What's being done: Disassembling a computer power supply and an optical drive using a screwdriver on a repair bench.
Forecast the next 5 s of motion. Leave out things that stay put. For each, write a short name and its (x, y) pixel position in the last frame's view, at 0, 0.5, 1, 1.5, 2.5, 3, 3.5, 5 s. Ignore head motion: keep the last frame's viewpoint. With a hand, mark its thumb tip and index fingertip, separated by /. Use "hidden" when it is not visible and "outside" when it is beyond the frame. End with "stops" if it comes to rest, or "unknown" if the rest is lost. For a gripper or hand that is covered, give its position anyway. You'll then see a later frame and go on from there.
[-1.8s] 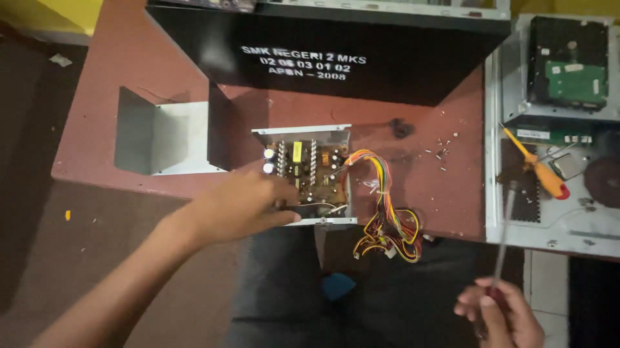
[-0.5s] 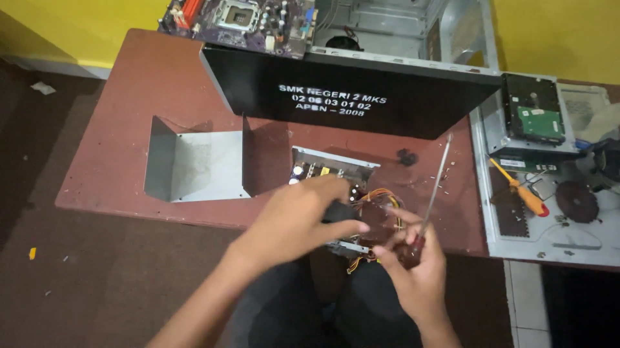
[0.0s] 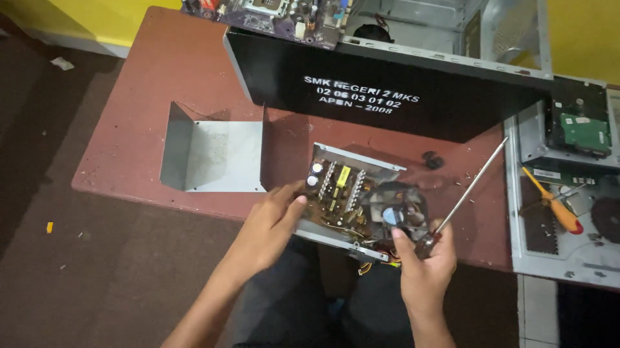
open power supply unit with circuit board and wires: (344, 198) (341, 201) (336, 208) (336, 218) hidden hidden (55, 304) (138, 178)
black power supply cooling fan: (397, 213) (392, 218) (388, 233) (393, 245) hidden hidden (135, 233) hidden
grey U-shaped metal power supply cover: (219, 155) (219, 155) (219, 155) (219, 155) (219, 155) (219, 155) (184, 133) (170, 106)
long screwdriver with dark red handle: (457, 206) (444, 223) (464, 258) (460, 266) (481, 280) (395, 199) (215, 118) (172, 115)
left hand: (303, 198)/(306, 183) (312, 185)/(314, 186) (310, 220)/(317, 192) (312, 232)/(316, 225) unknown
right hand: (399, 231)/(419, 232) (397, 239)/(410, 227) (423, 278)/(431, 288) (421, 287)/(428, 293) (444, 296)/(444, 301) (360, 235)/(364, 233) (211, 160)/(230, 161) (177, 163)/(193, 158)

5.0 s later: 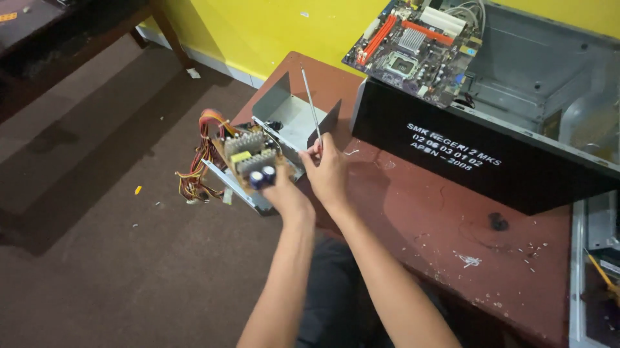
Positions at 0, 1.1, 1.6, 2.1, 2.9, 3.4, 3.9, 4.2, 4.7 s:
open power supply unit with circuit board and wires: (252, 162) (261, 171) stops
long screwdriver with dark red handle: (315, 121) (398, 275) (470, 342) (572, 338) (594, 326) (589, 347) outside outside outside
small black plastic piece: (498, 221) (498, 221) (498, 221) (498, 221) (513, 218) hidden hidden hidden hidden
left hand: (288, 160)/(273, 163) (330, 279)/(323, 284) (306, 194)/(282, 166) unknown
right hand: (302, 154)/(317, 154) (381, 296)/(384, 302) outside outside/(565, 342) outside/(598, 338) outside outside outside outside

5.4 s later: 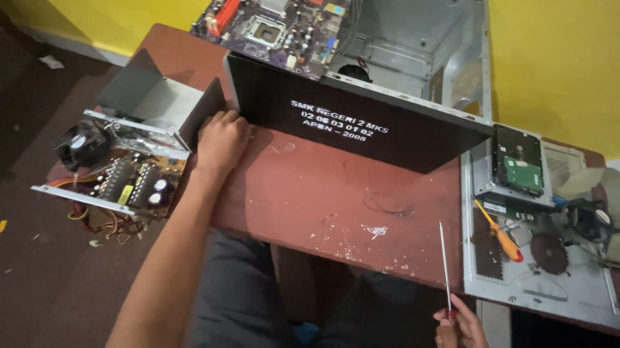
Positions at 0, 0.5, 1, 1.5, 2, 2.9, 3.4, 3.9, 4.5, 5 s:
long screwdriver with dark red handle: (447, 280) (436, 266) (440, 265) (442, 248) (431, 188) stops
hard drive with green circuit board: (518, 160) (518, 160) (518, 160) (518, 160) (518, 160) (468, 155) (463, 167) stops
silver optical drive: (509, 191) (509, 191) (509, 191) (509, 191) (509, 191) (509, 191) (509, 191) (525, 157) (544, 151) (400, 236)
left hand: (249, 129)/(240, 135) (272, 162)/(268, 141) (276, 191)/(282, 153) (256, 169)/(256, 137) (258, 166)/(259, 138) (258, 159)/(257, 151) (257, 157)/(254, 156) (258, 158)/(254, 159) (255, 156)/(241, 169) (352, 266)/(339, 214)
right hand: (442, 326)/(451, 295) (434, 307)/(440, 282) (437, 307)/(443, 278) (445, 273)/(450, 253) (469, 185)/(482, 174) (446, 167)/(480, 150) (477, 182)/(515, 148) (489, 178)/(535, 153) (531, 151)/(578, 131) (376, 261)/(418, 223)

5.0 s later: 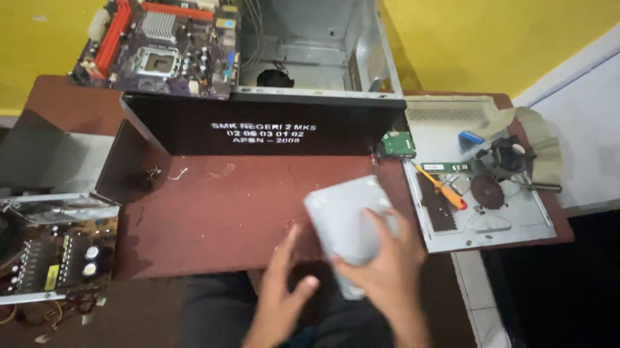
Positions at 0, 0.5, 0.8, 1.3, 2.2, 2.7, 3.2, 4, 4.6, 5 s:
orange screwdriver with red cap: (445, 189) (445, 189) (444, 191) (489, 182) (384, 225) (370, 224) (354, 235) (364, 234) (354, 221) (352, 235)
silver optical drive: (354, 230) (308, 210) (305, 211) (303, 218) (293, 212) (294, 211) (292, 210) (296, 210) stops
left hand: (313, 278)/(289, 229) (296, 269)/(281, 222) (284, 269)/(280, 230) (294, 256)/(288, 234) (347, 241)/(354, 238) (345, 245)/(354, 236) (344, 249)/(350, 240) (345, 247)/(352, 249) (349, 247)/(330, 244) (344, 245)/(353, 246)
right hand: (339, 261)/(366, 213) (380, 216)/(381, 200) (450, 207)/(457, 190) (492, 187)/(498, 175) (410, 199)/(392, 224) (386, 195)/(372, 216) (377, 201)/(370, 235) (353, 242)/(375, 231) (342, 250)/(369, 217) (364, 246)/(347, 226)

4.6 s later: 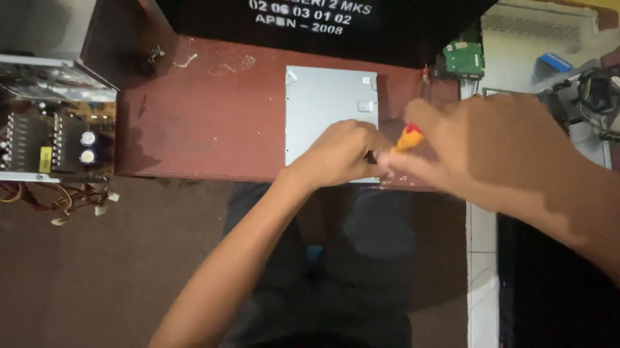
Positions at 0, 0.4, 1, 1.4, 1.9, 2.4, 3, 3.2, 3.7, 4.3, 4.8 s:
orange screwdriver with red cap: (407, 141) (403, 158) (423, 164) (478, 187) (385, 250) (386, 248) (399, 218) (411, 208) (497, 161) (382, 58) (371, 59)
silver optical drive: (331, 123) (333, 125) (334, 125) (331, 124) (331, 127) (334, 135) (287, 140) (291, 146) (287, 138) (301, 148) (302, 152)
left hand: (389, 174)/(367, 167) (387, 170)/(397, 172) (377, 176)/(390, 175) (381, 171)/(378, 173) (402, 137)/(403, 141) (364, 105)/(377, 78) (263, 172)/(228, 138) (274, 217)/(259, 175) (318, 203)/(289, 156) (350, 98)/(354, 97) (351, 100)/(335, 108)
right hand: (387, 174)/(426, 140) (416, 173)/(400, 146) (407, 183)/(429, 150) (489, 196)/(484, 183) (392, 257)/(387, 253) (398, 254)/(390, 251) (409, 232)/(404, 227) (414, 215)/(427, 211) (546, 159)/(522, 150) (410, 6)/(379, 59) (396, 12)/(371, 61)

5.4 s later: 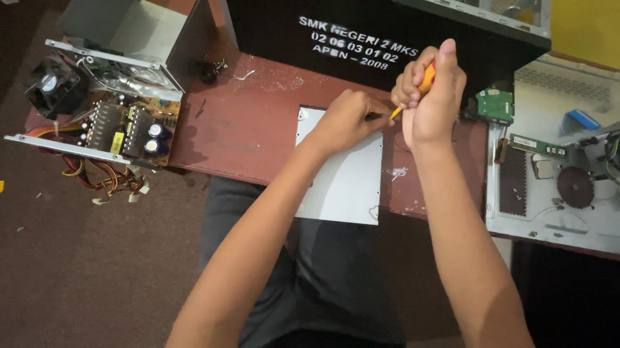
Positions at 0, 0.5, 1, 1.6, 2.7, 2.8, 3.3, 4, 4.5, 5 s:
orange screwdriver with red cap: (419, 85) (409, 98) (411, 89) (413, 83) (527, 245) (527, 245) (484, 214) (433, 156) (429, 150) (424, 148)
silver optical drive: (339, 165) (338, 165) (340, 167) (341, 166) (332, 166) (332, 166) (336, 161) (335, 128) stops
left hand: (392, 121)/(387, 129) (386, 122)/(386, 126) (400, 123)/(378, 122) (398, 124)/(385, 122) (416, 147)/(417, 148) (420, 151)/(417, 149) (361, 220)/(381, 176) (390, 172)/(400, 171) (389, 170)/(398, 170) (386, 169)/(394, 172)
right hand: (449, 44)/(418, 83) (431, 41)/(415, 74) (420, 89)/(426, 86) (411, 85)/(426, 77) (543, 256)/(554, 252) (538, 254)/(549, 251) (505, 216)/(511, 212) (427, 145)/(437, 141) (419, 141)/(431, 136) (402, 144)/(429, 140)

